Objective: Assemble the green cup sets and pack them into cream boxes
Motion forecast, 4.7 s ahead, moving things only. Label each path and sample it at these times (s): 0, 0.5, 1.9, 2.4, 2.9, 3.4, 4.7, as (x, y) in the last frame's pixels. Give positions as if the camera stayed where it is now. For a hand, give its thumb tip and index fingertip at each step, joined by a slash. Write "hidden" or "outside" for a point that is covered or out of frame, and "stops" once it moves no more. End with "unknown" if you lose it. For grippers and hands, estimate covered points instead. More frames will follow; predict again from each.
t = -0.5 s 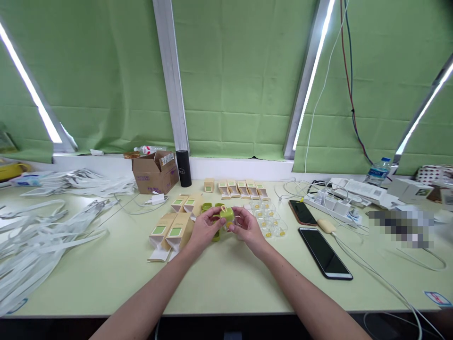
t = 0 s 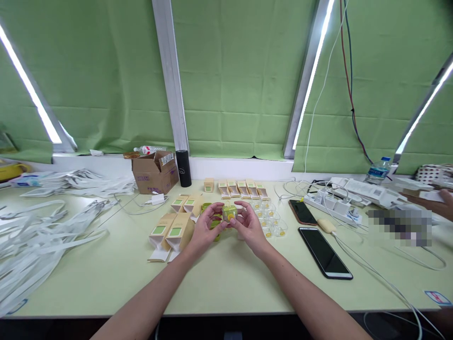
clear cup with green lid: (229, 214) (229, 216) (234, 213) (228, 218) (229, 237) (230, 239) (231, 242)
left hand: (228, 221)/(224, 206) (229, 221)/(225, 208) (220, 213)/(219, 216) (230, 223)/(226, 209) (234, 246)/(240, 227) (234, 248)/(238, 228) (229, 202)/(228, 199)
right hand: (231, 219)/(235, 204) (231, 219)/(234, 206) (244, 210)/(242, 205) (234, 226)/(240, 202) (250, 213)/(253, 200) (248, 213)/(251, 201) (251, 208)/(252, 203)

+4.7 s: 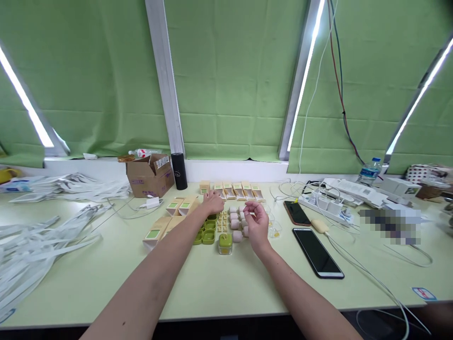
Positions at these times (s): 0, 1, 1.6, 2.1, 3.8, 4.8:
cream box with green label: (219, 190) (216, 175) (244, 195) (229, 221) (228, 211) (225, 211)
left hand: (225, 205)/(224, 201) (212, 203)/(219, 193) (211, 231)/(225, 225) (220, 215)/(225, 202) (221, 220)/(221, 208) (223, 219)/(222, 205)
right hand: (246, 210)/(247, 205) (242, 209)/(243, 204) (243, 205)/(242, 198) (238, 219)/(234, 205) (239, 217)/(237, 205) (232, 221)/(230, 207)

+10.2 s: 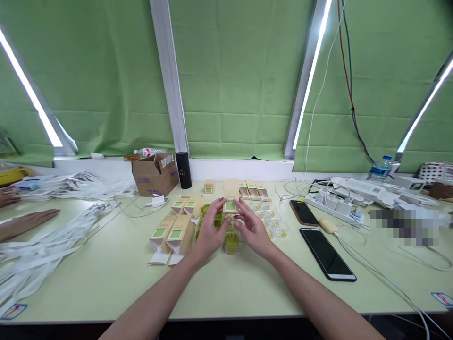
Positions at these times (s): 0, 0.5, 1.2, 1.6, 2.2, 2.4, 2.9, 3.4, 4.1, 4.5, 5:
clear cup with green lid: (231, 243) (231, 243) (231, 243) (231, 243) (247, 219) (247, 220) (246, 219) (245, 217) (234, 221) (234, 223) (230, 232)
cream box with green label: (231, 204) (223, 201) (215, 205) (216, 206) (227, 228) (231, 236) (231, 240) (231, 242) (230, 244) stops
left hand: (229, 218)/(226, 201) (223, 210)/(224, 201) (216, 209)/(210, 198) (218, 213)/(213, 198) (224, 234)/(222, 217) (227, 245)/(225, 226) (226, 251)/(225, 219) (223, 229)/(228, 230) (223, 227)/(227, 217) (217, 230)/(227, 215) (217, 231)/(227, 214)
right hand: (235, 222)/(235, 201) (235, 231)/(233, 206) (232, 248)/(232, 234) (232, 252)/(230, 238) (252, 223)/(247, 214) (253, 220)/(247, 215) (250, 220)/(246, 216) (251, 218)/(246, 213) (237, 224)/(234, 215) (236, 228)/(233, 216) (235, 240)/(230, 232)

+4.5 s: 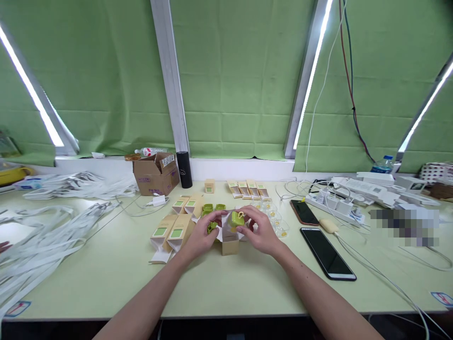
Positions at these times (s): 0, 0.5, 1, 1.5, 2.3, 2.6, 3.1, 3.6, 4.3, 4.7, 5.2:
clear cup with green lid: (235, 222) (230, 232) (230, 234) (229, 237) (230, 237) (230, 237) (230, 237) hidden hidden hidden hidden
left hand: (218, 229)/(228, 214) (218, 230)/(227, 213) (219, 230)/(228, 213) (220, 230)/(228, 213) (219, 227)/(228, 213) (222, 228)/(229, 214) (227, 229)/(227, 216) (227, 230)/(222, 218) (222, 232)/(225, 231) (222, 235)/(223, 234) (224, 240)/(224, 241)
right hand: (237, 227)/(234, 216) (235, 239)/(231, 231) (235, 229)/(231, 231) (231, 232)/(229, 235) (244, 224)/(241, 217) (242, 226)/(238, 215) (240, 227)/(238, 216) (237, 230)/(237, 213) (241, 236)/(236, 232) (239, 238)/(238, 237) (239, 241)/(237, 241)

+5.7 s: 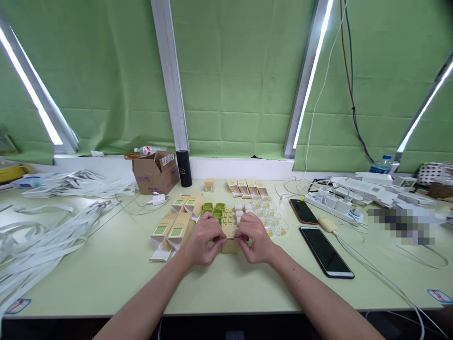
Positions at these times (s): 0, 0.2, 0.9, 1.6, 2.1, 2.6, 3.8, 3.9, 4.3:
cream box with green label: (229, 241) (229, 241) (230, 240) (231, 240) (231, 240) (231, 238) (210, 195) (211, 195) hidden
left hand: (224, 240)/(222, 246) (224, 238)/(223, 245) (214, 228)/(220, 233) (221, 228)/(218, 240) (227, 233)/(230, 222) (231, 244)/(237, 228) (209, 194)/(212, 187) (209, 195)/(211, 187) (207, 201)/(213, 197)
right hand: (238, 242)/(240, 244) (239, 243)/(241, 245) (244, 235)/(234, 220) (245, 232)/(234, 217) (250, 221)/(243, 212) (250, 220)/(243, 210) (245, 223)/(239, 214) stops

